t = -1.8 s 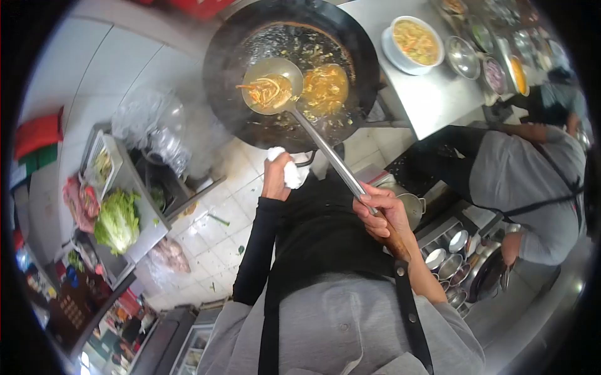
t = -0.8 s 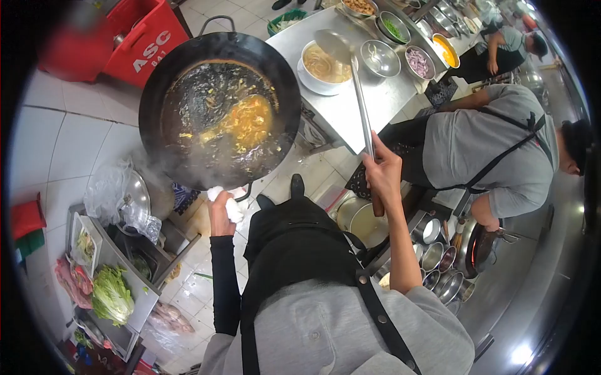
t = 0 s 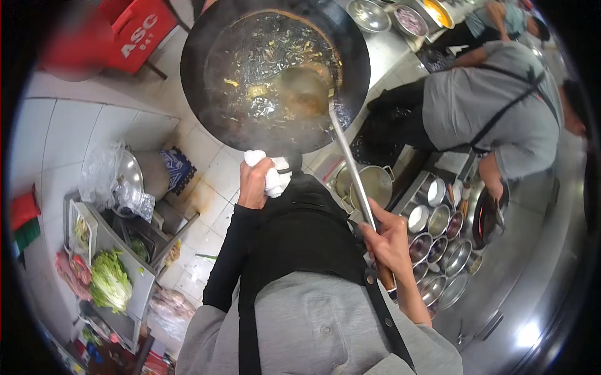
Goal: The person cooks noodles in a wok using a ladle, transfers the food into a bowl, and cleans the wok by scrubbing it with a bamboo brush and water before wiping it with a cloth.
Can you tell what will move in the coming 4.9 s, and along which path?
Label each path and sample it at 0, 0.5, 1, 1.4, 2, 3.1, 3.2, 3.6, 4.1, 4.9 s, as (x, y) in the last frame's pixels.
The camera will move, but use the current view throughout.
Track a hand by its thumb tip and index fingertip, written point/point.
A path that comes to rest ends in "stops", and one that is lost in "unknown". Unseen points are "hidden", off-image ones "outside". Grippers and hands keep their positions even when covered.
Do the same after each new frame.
black wok: (275, 71) (342, 126) (354, 136) (326, 119) (258, 81) (223, 26) (224, 25) (243, 32) (296, 72) (409, 312)
long metal ladle: (347, 155) (378, 222) (390, 240) (393, 223) (358, 165) (371, 55) (369, 56) (322, 65) (375, 143) outside
white cloth: (269, 172) (312, 219) (327, 226) (326, 218) (270, 186) (211, 113) (211, 115) (231, 122) (260, 183) (346, 329)
left hand: (270, 162)/(268, 167) (318, 218)/(317, 220) (336, 225)/(333, 226) (334, 216)/(334, 223) (271, 177)/(271, 179) (210, 98)/(213, 97) (211, 99)/(213, 99) (232, 107)/(232, 112) (263, 178)/(263, 178) (355, 342)/(352, 343)
right hand: (365, 224)/(367, 199) (370, 271)/(380, 249) (397, 288)/(404, 268) (395, 262)/(392, 252) (393, 215)/(374, 201) (372, 110)/(379, 86) (369, 106)/(373, 87) (340, 130)/(339, 106) (381, 219)/(381, 210) outside

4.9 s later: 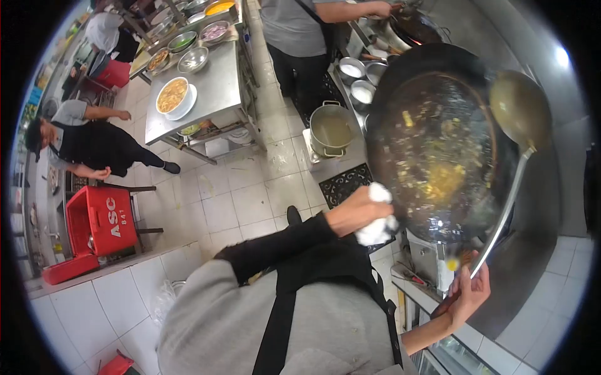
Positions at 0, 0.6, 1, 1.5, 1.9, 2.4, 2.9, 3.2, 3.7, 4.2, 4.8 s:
black wok: (441, 142) (489, 212) (486, 205) stops
long metal ladle: (513, 192) (512, 271) (513, 257) (523, 195) (505, 170) (510, 164) (514, 144) (498, 133) (519, 177) (519, 221) (517, 196)
white cloth: (377, 216) (478, 226) (476, 215) (437, 200) (445, 203) stops
left hand: (388, 212)/(389, 217) (489, 225)/(487, 224) (486, 211)/(484, 213) (448, 209)/(442, 196) (454, 208)/(447, 192) (433, 252)/(426, 251) (429, 253)/(421, 249) (428, 250)/(418, 246) (416, 228)/(407, 221) (407, 259)/(401, 256) (421, 254)/(414, 251)
right hand: (464, 266)/(475, 252) (497, 289)/(497, 279) (501, 271)/(501, 264) (514, 208)/(515, 205) (507, 179)/(505, 178) (513, 175)/(512, 173) (511, 157)/(509, 154) (500, 136)/(498, 137) (519, 191)/(517, 187) (516, 237)/(513, 234) (507, 217)/(507, 215)

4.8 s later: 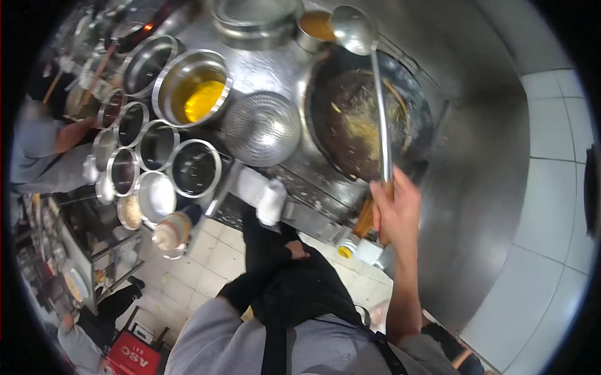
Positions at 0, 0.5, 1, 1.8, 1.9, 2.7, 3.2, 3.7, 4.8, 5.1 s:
long metal ladle: (381, 108) (253, 17) (315, 77) (270, 15) (256, 5) (307, 113) (409, 244) (410, 191) (290, 34) (385, 145)
right hand: (373, 182)/(374, 174) (254, 20)/(255, 21) (341, 123)/(320, 111) (274, 48)/(278, 44) (250, 31)/(255, 32) (316, 150)/(303, 152) (372, 294)/(372, 294) (377, 234)/(382, 227) (289, 52)/(294, 60) (345, 182)/(340, 192)

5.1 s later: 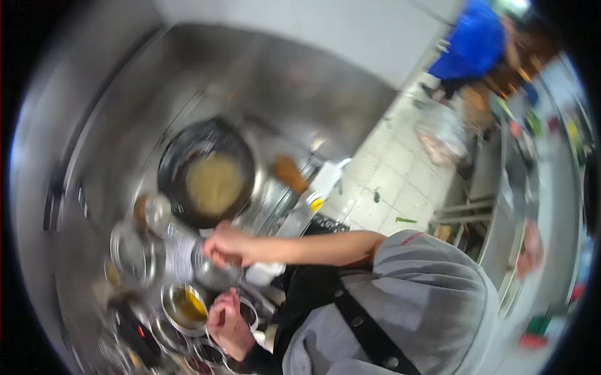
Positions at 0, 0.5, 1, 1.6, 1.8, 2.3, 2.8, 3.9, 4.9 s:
long metal ladle: (183, 229) (248, 181) (240, 210) (219, 204) (215, 217) (216, 217) (209, 215) (200, 208) (209, 216)
bamboo brush: (297, 181) (297, 181) (297, 179) (253, 159) (234, 181) (201, 194) (203, 192) (192, 172) (201, 193)
left hand: (229, 305)/(229, 302) (253, 241)/(258, 234) (247, 229)/(262, 222) (221, 233)/(224, 225) (229, 236)/(230, 234) (212, 241)/(217, 237) (205, 244)/(205, 235) (200, 233)/(204, 222) (218, 232)/(220, 232)
right hand: (206, 250)/(210, 255) (271, 227)/(270, 217) (302, 196)/(311, 194) (282, 197)/(283, 181) (248, 182)/(242, 164) (220, 195)/(211, 189) (219, 191)/(215, 189) (208, 185)/(199, 177) (219, 190)/(213, 182)

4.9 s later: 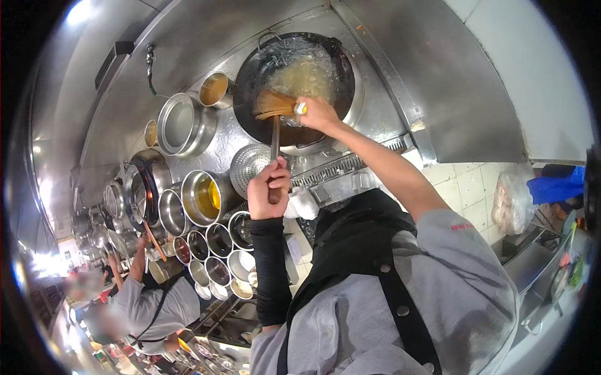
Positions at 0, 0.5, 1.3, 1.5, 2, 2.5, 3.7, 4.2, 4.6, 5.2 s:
long metal ladle: (275, 141) (285, 145) (319, 149) (357, 136) (387, 126) (395, 151) stops
white cloth: (304, 204) (304, 204) (304, 204) (304, 204) (304, 204) (304, 204) (304, 204) (304, 204) (301, 197) (297, 174)
bamboo brush: (280, 105) (296, 73) (257, 57) (262, 116) (284, 75) (282, 67) (278, 101) (288, 58) (280, 126) (358, 64)
left hand: (275, 159)/(277, 160) (298, 196)/(282, 170) (317, 216)/(311, 189) (341, 206)/(339, 180) (391, 199)/(386, 187) (349, 226)/(348, 222) outside/(249, 359) (290, 225)/(288, 216) (314, 200)/(293, 200) (287, 160)/(298, 160)
right hand: (300, 114)/(299, 102) (310, 86)/(313, 74) (263, 69)/(267, 58) (269, 115)/(275, 108) (293, 96)/(291, 79) (290, 86)/(290, 71) (286, 113)/(289, 101) (299, 79)/(299, 70) (294, 132)/(298, 122) (378, 92)/(380, 71)

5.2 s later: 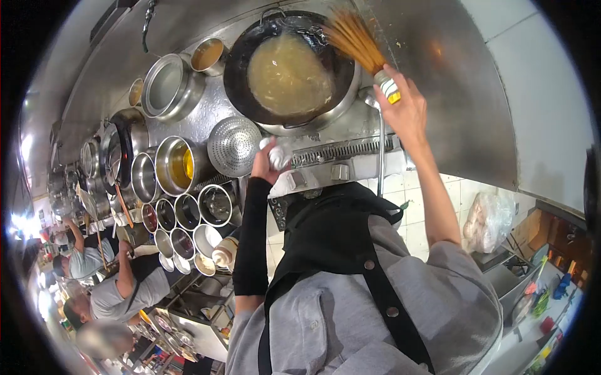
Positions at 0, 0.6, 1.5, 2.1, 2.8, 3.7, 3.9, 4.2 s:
black wok: (289, 69) (288, 78) (278, 70) (278, 62) (278, 66) (288, 68) stops
long metal ladle: (381, 150) (381, 150) (381, 150) (381, 150) (381, 150) (389, 146) (379, 123) (202, 99)
white cloth: (276, 155) (291, 144) (251, 146) (245, 127) (245, 142) (280, 179) (279, 185) (273, 183)
bamboo brush: (364, 54) (318, 109) (294, 126) (294, 112) (303, 119) (360, 133) stops
left hand: (269, 139)/(280, 140) (301, 145)/(288, 131) (259, 136)/(259, 141) (257, 124)/(245, 133) (255, 140)/(243, 139) (280, 168)/(275, 165) (280, 181)/(266, 178) (282, 189)/(254, 182)
right hand: (379, 87)/(387, 66) (336, 144)/(345, 122) (311, 141)/(317, 128) (313, 123)/(317, 116) (330, 131)/(331, 122) (381, 187)/(386, 193) (368, 185)/(372, 187) (234, 130)/(231, 116)

